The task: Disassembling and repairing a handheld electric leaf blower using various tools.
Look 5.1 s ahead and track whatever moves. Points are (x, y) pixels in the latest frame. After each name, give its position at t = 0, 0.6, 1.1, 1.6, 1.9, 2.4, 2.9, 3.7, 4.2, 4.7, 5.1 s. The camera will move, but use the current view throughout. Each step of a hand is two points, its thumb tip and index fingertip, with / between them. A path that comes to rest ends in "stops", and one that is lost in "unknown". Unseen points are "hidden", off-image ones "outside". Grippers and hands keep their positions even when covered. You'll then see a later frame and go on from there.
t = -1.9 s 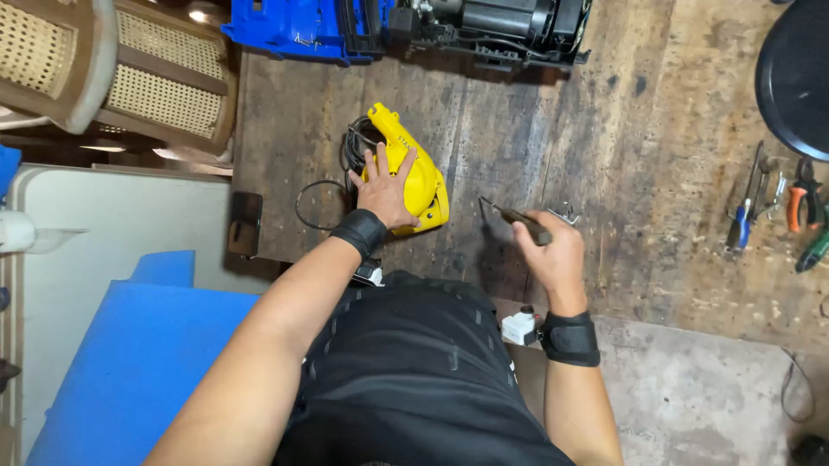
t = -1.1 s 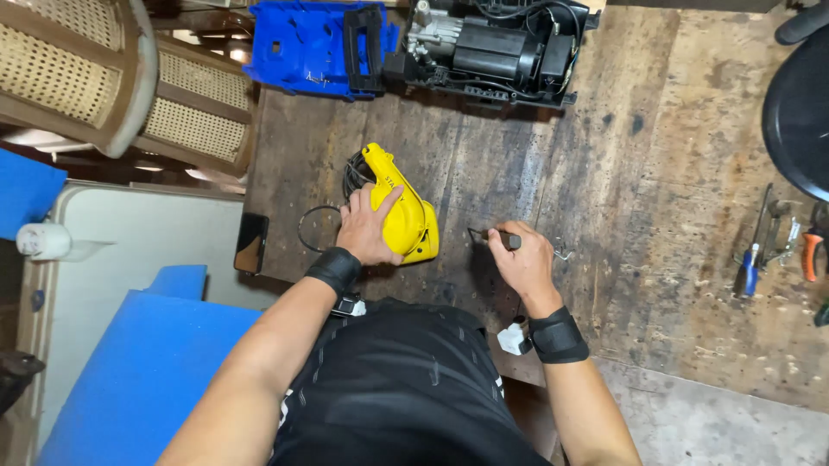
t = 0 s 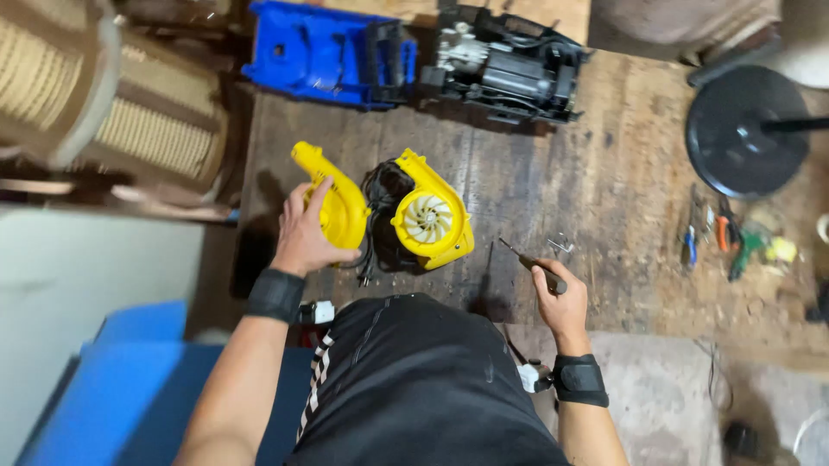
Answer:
yellow blower cover half: (337, 207) (418, 201) (566, 190) (677, 166) (676, 149) (670, 130) (673, 133) (540, 77) (275, 145) (305, 118) (315, 108)
long brown-handled screwdriver: (532, 265) (606, 327) (683, 304) (673, 253) (694, 246) (687, 240) (688, 237) (668, 234) (670, 225) stops
left hand: (355, 255)/(327, 179) (410, 250)/(421, 164) (530, 236)/(574, 164) (647, 205)/(692, 149) (653, 184)/(692, 134) (642, 165)/(680, 122) (643, 169)/(687, 120) (541, 140)/(518, 50) (222, 152)/(256, 137) (270, 122)/(289, 121) (296, 126)/(284, 120)
right hand: (534, 267)/(537, 260) (594, 327)/(601, 320) (632, 307)/(647, 299) (609, 268)/(630, 259) (618, 267)/(639, 259) (613, 266)/(631, 258) (615, 266)/(630, 258) (610, 260)/(632, 248) (611, 279)/(644, 262) (604, 288)/(624, 280) (600, 277)/(619, 273)

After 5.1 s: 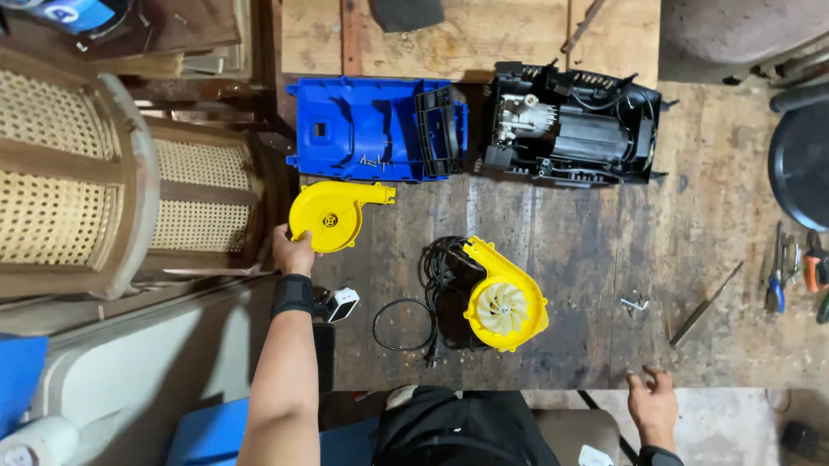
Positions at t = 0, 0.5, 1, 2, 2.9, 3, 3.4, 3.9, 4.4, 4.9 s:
bunch of small dark screws: (633, 303) (633, 303) (633, 303) (633, 303) (633, 303) (633, 303) (633, 303) (633, 303) (633, 303) (656, 319)
long silver screw: (631, 306) (631, 306) (631, 306) (629, 323) (508, 248) (450, 215) (413, 168) hidden hidden hidden
left hand: (310, 232)/(297, 225) (301, 222)/(285, 221) (298, 286)/(271, 277) (469, 347)/(458, 327) (410, 367)/(393, 354) (397, 370)/(379, 358) (357, 385)/(340, 375) (419, 336)/(406, 317) (566, 361)/(557, 337) (594, 396)/(585, 375)
right hand: (632, 375)/(650, 368) (619, 365)/(634, 357) (626, 351)/(644, 336) (629, 334)/(630, 327) (513, 256)/(516, 250) (453, 222)/(456, 217) (416, 184)/(415, 168) (648, 301)/(654, 291) (643, 338)/(665, 315) (645, 334)/(647, 313)

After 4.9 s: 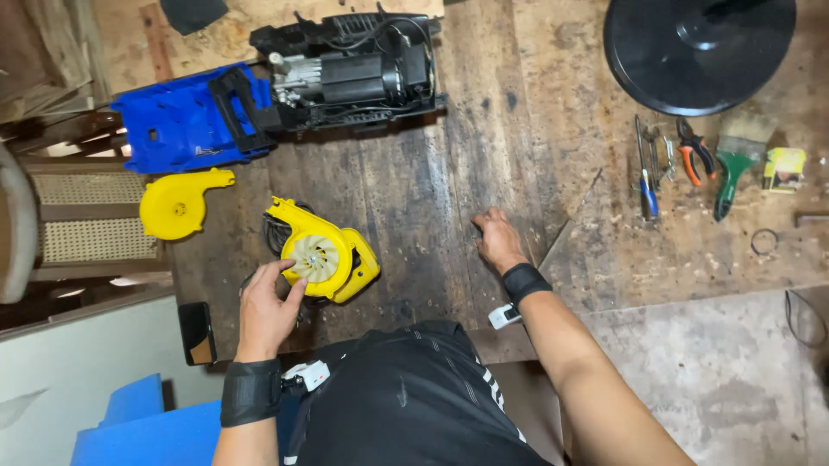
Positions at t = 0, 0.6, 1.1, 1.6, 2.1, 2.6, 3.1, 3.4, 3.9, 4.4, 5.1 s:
bunch of small dark screws: (479, 223) (477, 230) (477, 231) (495, 249) (470, 247) (464, 238) (464, 237) (483, 246) (472, 242) (468, 243) (475, 238)
left hand: (302, 281)/(290, 263) (317, 283)/(304, 264) (313, 275)/(303, 256) (310, 261)/(303, 240) (323, 225)/(312, 207) (331, 251)/(324, 234) (324, 252)/(316, 233) (308, 251)/(301, 233) (306, 251)/(300, 233) (305, 250)/(298, 232) (278, 264)/(268, 248)
right hand: (478, 241)/(475, 219) (480, 239)/(476, 234) (479, 232)/(479, 230) (491, 241)/(491, 239) (464, 252)/(477, 243) (462, 239)/(461, 233) (465, 238)/(470, 237) (492, 242)/(488, 235) (469, 243)/(474, 240) (471, 245)/(481, 242) (471, 242)/(488, 237)

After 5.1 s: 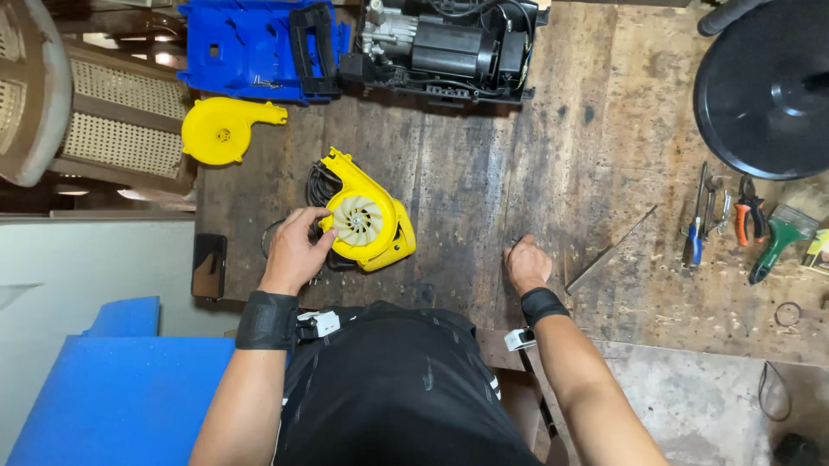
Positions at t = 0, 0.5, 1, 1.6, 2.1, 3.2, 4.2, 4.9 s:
bunch of small dark screws: (516, 246) (518, 243) (531, 265) (521, 239) (513, 235) (518, 241) (502, 272) (499, 285)
left hand: (334, 231)/(326, 212) (318, 240)/(309, 220) (317, 248)/(309, 228) (328, 248)/(317, 228) (335, 253)/(325, 233) (308, 271)/(298, 251) (291, 246)/(283, 226) (286, 268)/(277, 250)
right hand: (510, 248)/(527, 248) (512, 245)/(529, 245) (543, 256)/(537, 262) (520, 235)/(522, 230) (510, 237)/(512, 235) (511, 242)/(520, 241) (508, 255)/(505, 262) (487, 282)/(498, 279)

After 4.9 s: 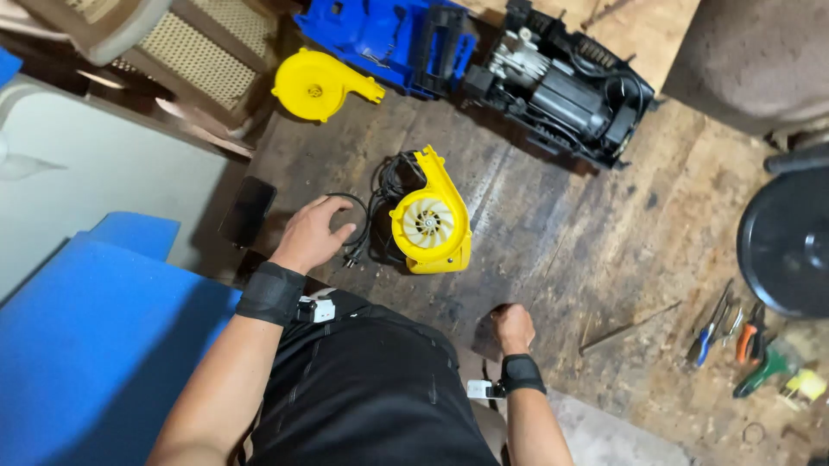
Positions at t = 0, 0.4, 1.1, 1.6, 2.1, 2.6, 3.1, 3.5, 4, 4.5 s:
yellow blower cover half: (315, 85) (315, 85) (315, 85) (315, 85) (362, 101) (369, 101) (368, 104) (366, 96) (367, 102) (368, 84)
blue plastic housing: (386, 41) (386, 41) (386, 41) (386, 41) (386, 41) (386, 41) (386, 41) outside (418, 23) (424, 28)
bunch of small dark screws: (503, 317) (538, 297) (364, 123) (370, 102) (357, 88) (354, 100) (357, 88) stops
left hand: (351, 226)/(348, 205) (343, 238)/(336, 218) (305, 156)/(300, 137) (324, 105)/(314, 86) (333, 128)/(331, 116) (337, 124)/(335, 114) (329, 105)/(324, 98) (341, 32)/(331, 11) (351, 53)/(347, 42) outside
right hand: (493, 311)/(502, 311) (527, 290)/(529, 298) (366, 118)/(360, 122) (375, 104)/(370, 109) (357, 106)/(360, 107) (354, 114)/(355, 115) (371, 120)/(368, 121) (375, 123)/(374, 121) (372, 127)/(374, 127) (367, 119)/(371, 118)

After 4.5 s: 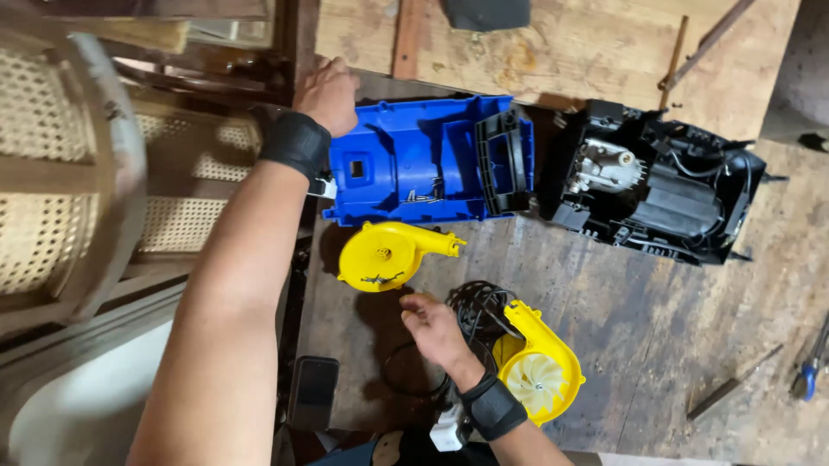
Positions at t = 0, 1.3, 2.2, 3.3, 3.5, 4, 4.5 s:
yellow blower cover half: (385, 256) (386, 252) (381, 232) (383, 248) (386, 248) (417, 294) (417, 294)
left hand: (347, 99)/(357, 89) (382, 317)/(381, 280) (348, 226)/(326, 192) (345, 242)/(338, 226) (346, 240)/(339, 226) (363, 295)/(347, 277) (520, 430)/(526, 402)
right hand: (406, 315)/(405, 302) (420, 316)/(419, 304) (473, 372)/(470, 359) (475, 377)/(474, 362) (481, 382)/(479, 365) (579, 420)/(578, 402) (665, 445)/(667, 428)

